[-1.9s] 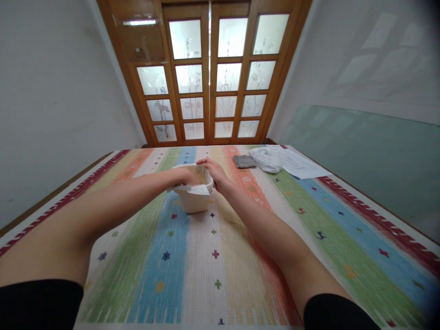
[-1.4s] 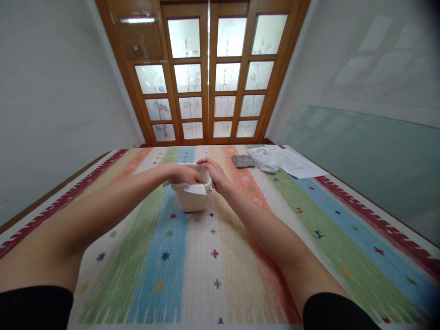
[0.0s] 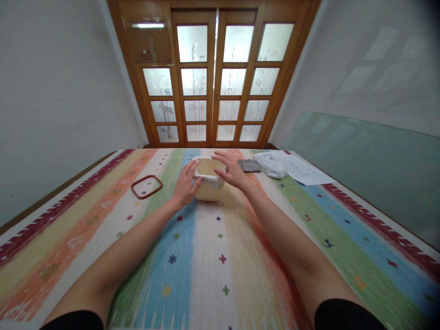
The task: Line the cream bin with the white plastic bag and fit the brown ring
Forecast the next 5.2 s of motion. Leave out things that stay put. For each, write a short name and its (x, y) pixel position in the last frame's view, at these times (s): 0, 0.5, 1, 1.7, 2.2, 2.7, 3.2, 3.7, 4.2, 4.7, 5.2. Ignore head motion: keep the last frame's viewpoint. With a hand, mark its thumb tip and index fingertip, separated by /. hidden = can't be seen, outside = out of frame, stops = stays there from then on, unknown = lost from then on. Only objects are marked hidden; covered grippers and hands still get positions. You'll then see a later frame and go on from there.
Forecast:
white plastic bag: (208, 179) (203, 175) (199, 175) (196, 177) (198, 178) (210, 183) stops
brown ring: (146, 186) (146, 186) (146, 186) (146, 185) (157, 165) (211, 159) (210, 164) (206, 155) (206, 158) (209, 166) (210, 162)
left hand: (201, 177)/(200, 162) (192, 178)/(194, 174) (192, 182)/(193, 182) (162, 190)/(161, 188) (154, 177)/(154, 176) (198, 171)/(198, 171) (197, 175)/(198, 175) (203, 167)/(202, 166) (191, 154)/(193, 151) (196, 161)/(202, 152) (196, 159)/(202, 155)
right hand: (214, 169)/(212, 158) (209, 183)/(206, 169) (206, 182)/(203, 175) (206, 178)/(204, 177) (208, 173)/(206, 170) (218, 164)/(218, 150) (214, 175)/(214, 156) (216, 166)/(214, 161) (223, 163)/(219, 163) (229, 161)/(221, 161) (228, 161)/(221, 163)

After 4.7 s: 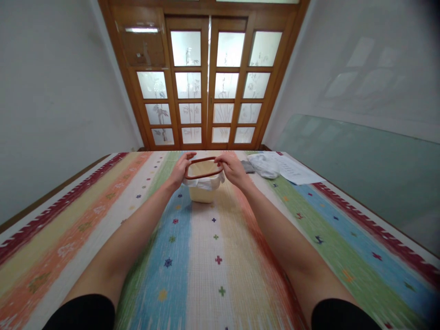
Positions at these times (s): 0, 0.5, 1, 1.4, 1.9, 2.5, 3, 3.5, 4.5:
left hand: (191, 163)/(197, 155) (191, 161)/(197, 157) (191, 166)/(197, 159) (190, 167)/(197, 160) (190, 167)/(198, 161) (192, 164)/(196, 160) (203, 171)/(205, 165) (204, 169)/(204, 168) (204, 168)/(201, 169)
right hand: (223, 163)/(215, 163) (223, 163)/(216, 164) (223, 163)/(216, 166) (218, 164)/(214, 164) (219, 166)/(212, 166) (210, 162)/(205, 160) (208, 167)/(202, 165) (208, 165)/(205, 165) (216, 171)/(212, 167)

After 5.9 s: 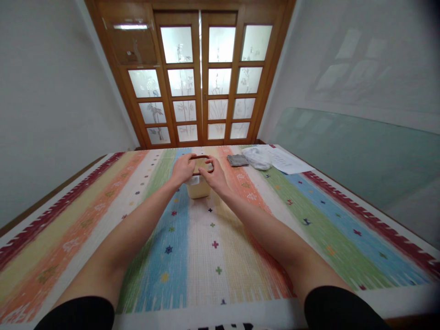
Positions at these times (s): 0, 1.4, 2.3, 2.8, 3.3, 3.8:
left hand: (193, 160)/(197, 156) (186, 168)/(185, 151) (191, 183)/(191, 171) (201, 187)/(196, 172) (201, 188)/(194, 170) (202, 189)/(198, 173)
right hand: (200, 169)/(206, 162) (205, 166)/(198, 158) (185, 168)/(183, 161) (185, 167)/(188, 161) (180, 169)/(177, 163) (182, 175)/(176, 166)

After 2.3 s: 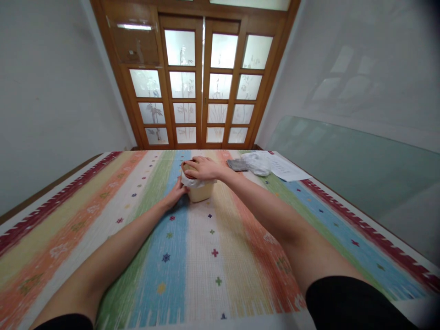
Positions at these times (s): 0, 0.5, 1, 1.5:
left hand: (191, 187)/(191, 174) (202, 192)/(196, 175) stops

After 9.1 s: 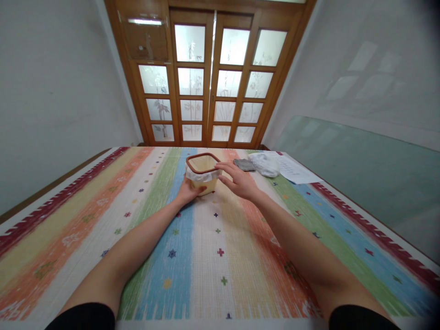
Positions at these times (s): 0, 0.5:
left hand: (205, 188)/(197, 169) (201, 190)/(201, 179)
right hand: (219, 177)/(213, 168) (214, 174)/(220, 153)

